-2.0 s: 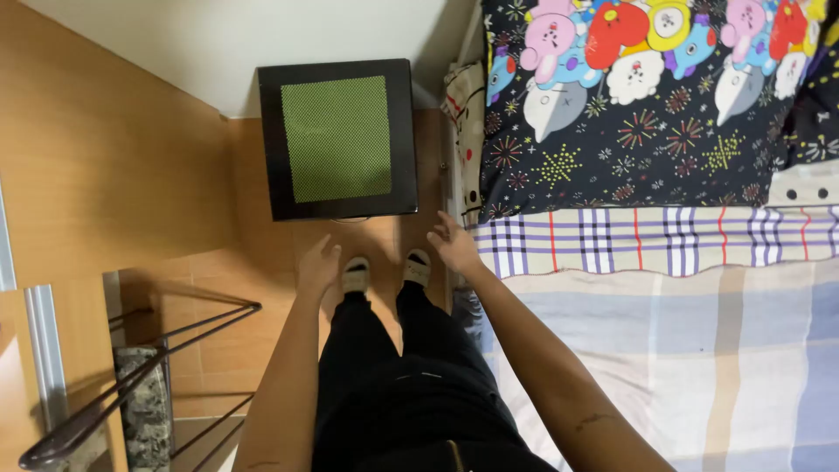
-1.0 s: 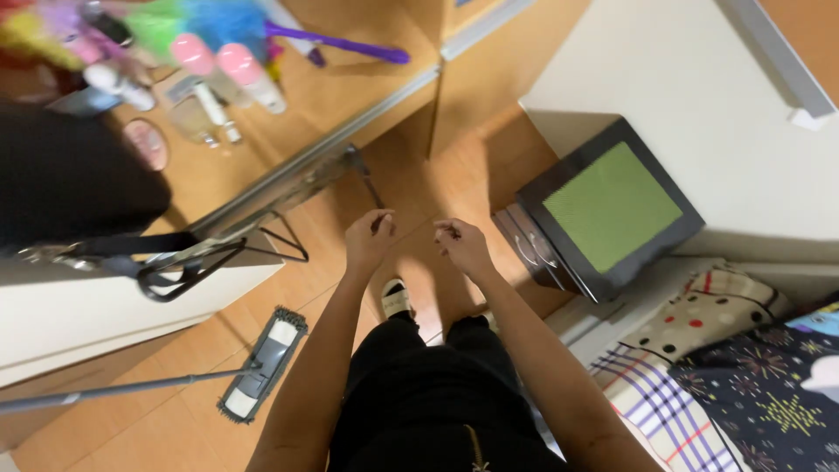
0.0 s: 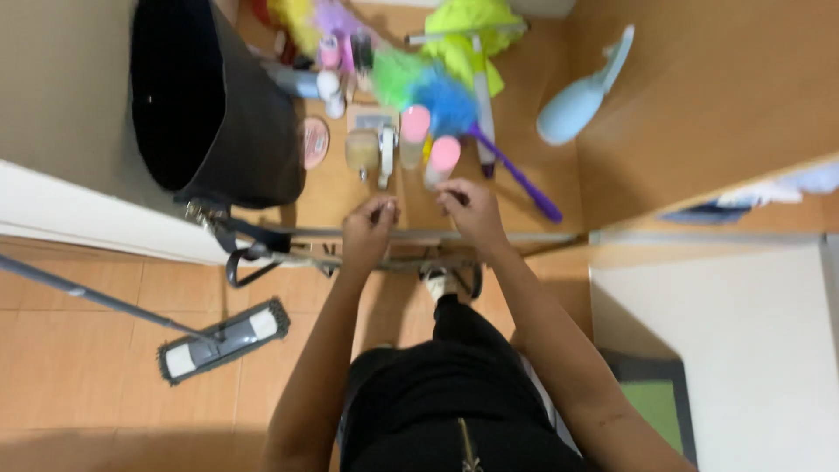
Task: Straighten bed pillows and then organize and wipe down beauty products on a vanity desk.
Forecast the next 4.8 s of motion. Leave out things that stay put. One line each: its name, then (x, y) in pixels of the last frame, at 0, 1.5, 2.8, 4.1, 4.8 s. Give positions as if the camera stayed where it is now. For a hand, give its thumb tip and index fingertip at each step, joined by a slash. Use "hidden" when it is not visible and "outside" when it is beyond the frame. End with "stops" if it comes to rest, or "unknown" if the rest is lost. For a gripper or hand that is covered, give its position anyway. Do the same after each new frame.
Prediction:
black handbag: (210, 111) (210, 111) (256, 161) (282, 177) (269, 147)
left hand: (391, 204)/(394, 201) (374, 291)/(375, 275) (271, 239)/(214, 242) (219, 196)/(213, 184) (232, 166)/(215, 166)
right hand: (443, 192)/(438, 185) (401, 291)/(390, 267) (265, 179)/(280, 130) (251, 194)/(246, 185) (282, 211)/(272, 203)

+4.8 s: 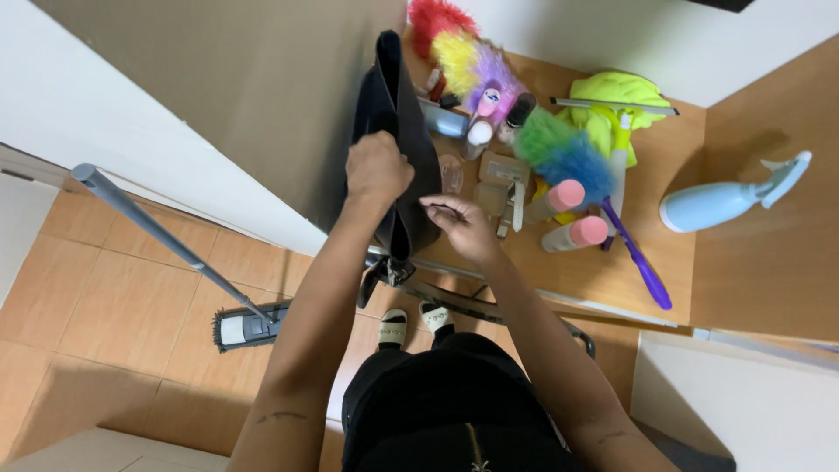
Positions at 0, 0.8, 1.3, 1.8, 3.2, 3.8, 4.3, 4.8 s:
black handbag: (396, 144) (419, 223) (614, 446) outside hidden outside stops
left hand: (405, 158)/(389, 155) (399, 236)/(367, 238) outside outside unknown
right hand: (430, 211)/(422, 201) (389, 322)/(413, 262) (473, 402)/(473, 368) outside outside outside outside outside

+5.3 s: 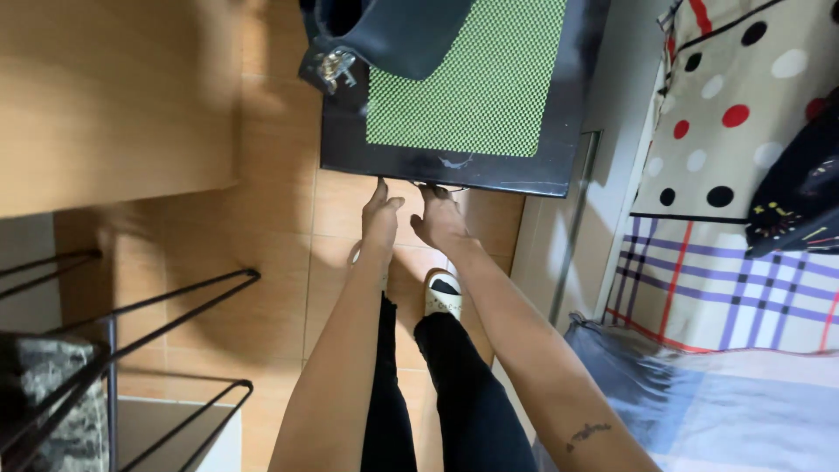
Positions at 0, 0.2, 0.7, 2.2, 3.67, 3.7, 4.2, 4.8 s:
left hand: (399, 197)/(383, 177) (385, 210)/(356, 183) (243, 267)/(207, 234) unknown
right hand: (413, 218)/(423, 182) (397, 221)/(412, 175) (275, 265)/(304, 155) unknown

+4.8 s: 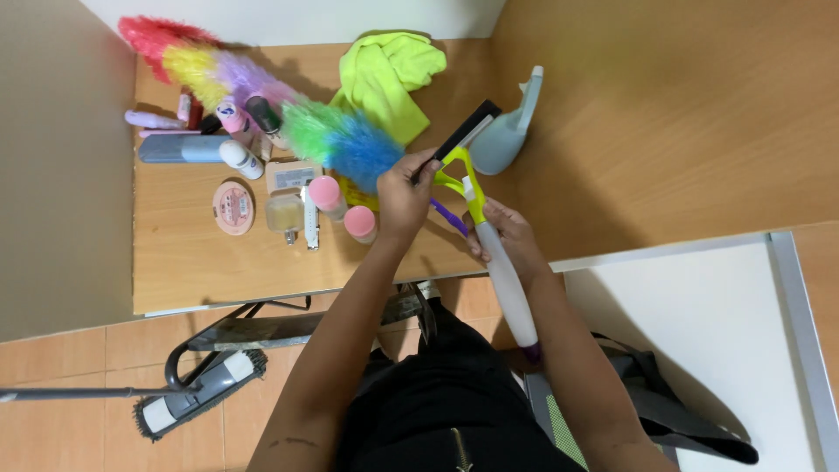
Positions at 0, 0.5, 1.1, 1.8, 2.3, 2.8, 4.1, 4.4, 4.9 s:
black handbag: (669, 406) (669, 406) (669, 406) (669, 406) (669, 406) (669, 406) (692, 461) (740, 361) (740, 361)
yellow and white squeegee: (482, 226) (495, 251) (573, 341) outside outside outside outside stops
left hand: (436, 161)/(434, 146) (443, 183)/(442, 175) (511, 259)/(517, 242) outside outside outside/(653, 467) (636, 463)/(629, 445) (636, 464)/(634, 437) outside/(663, 451)
right hand: (489, 203)/(469, 207) (487, 263)/(478, 246) (523, 348)/(525, 325) outside outside outside outside outside/(682, 471) outside/(693, 463)

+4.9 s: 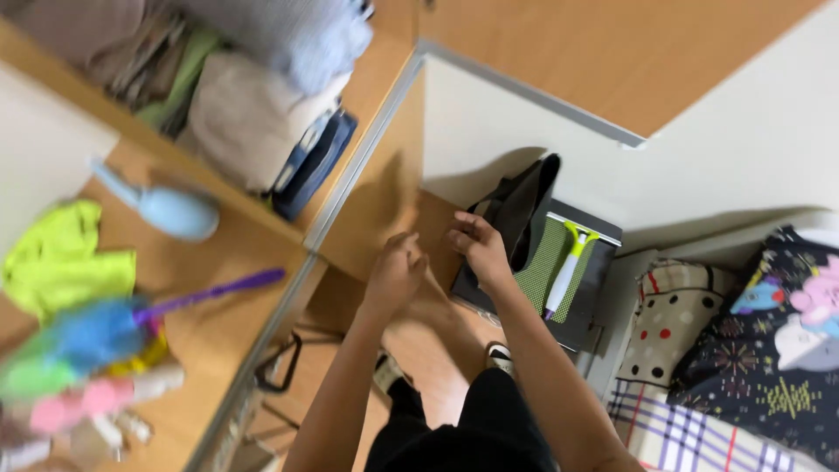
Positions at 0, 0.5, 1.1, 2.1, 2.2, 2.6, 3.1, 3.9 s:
wooden wardrobe door: (610, 55) (610, 55) outside outside outside outside outside (51, 13)
left hand: (425, 256)/(415, 232) (528, 168)/(518, 136) outside outside outside outside outside (207, 36)/outside
right hand: (456, 233)/(457, 214) (569, 131)/(598, 104) outside outside outside outside outside (226, 37)/outside

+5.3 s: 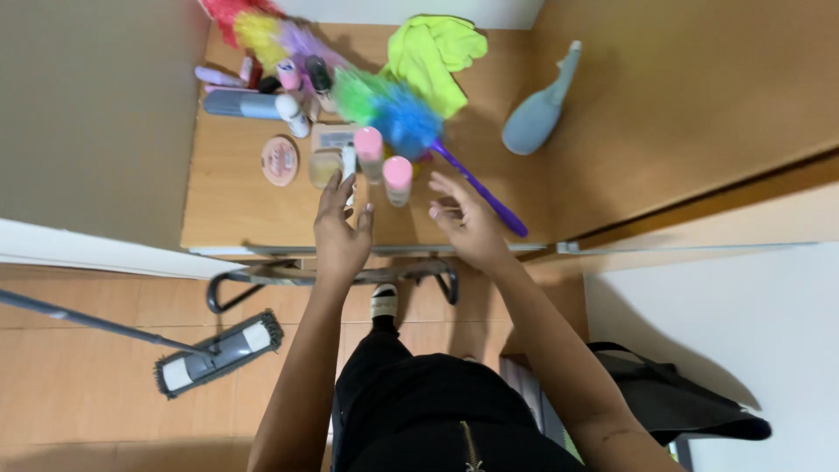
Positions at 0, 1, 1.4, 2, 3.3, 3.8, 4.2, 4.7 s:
clear bottle with pink cap: (370, 153) (356, 154) (239, 186) (189, 250) (163, 187) stops
clear bottle with pink cap: (397, 181) (421, 182) (341, 179) (214, 205) (180, 157) stops
rainbow feather duster: (361, 96) (361, 96) (361, 96) (361, 96) (361, 96) (358, 103) (388, 70) (434, 128)
left hand: (368, 210)/(353, 177) (369, 148)/(350, 121) (252, 173)/(219, 166) (197, 232)/(155, 243) (214, 223)/(141, 247) (327, 146)/(296, 121) (376, 121)/(368, 104) (407, 91)/(432, 101)
right hand: (431, 216)/(433, 178) (388, 169)/(410, 137) (312, 186)/(303, 131) (195, 220)/(169, 178) (309, 139)/(295, 112) (433, 149)/(433, 129) (465, 145)/(469, 121) (489, 233)/(510, 214)

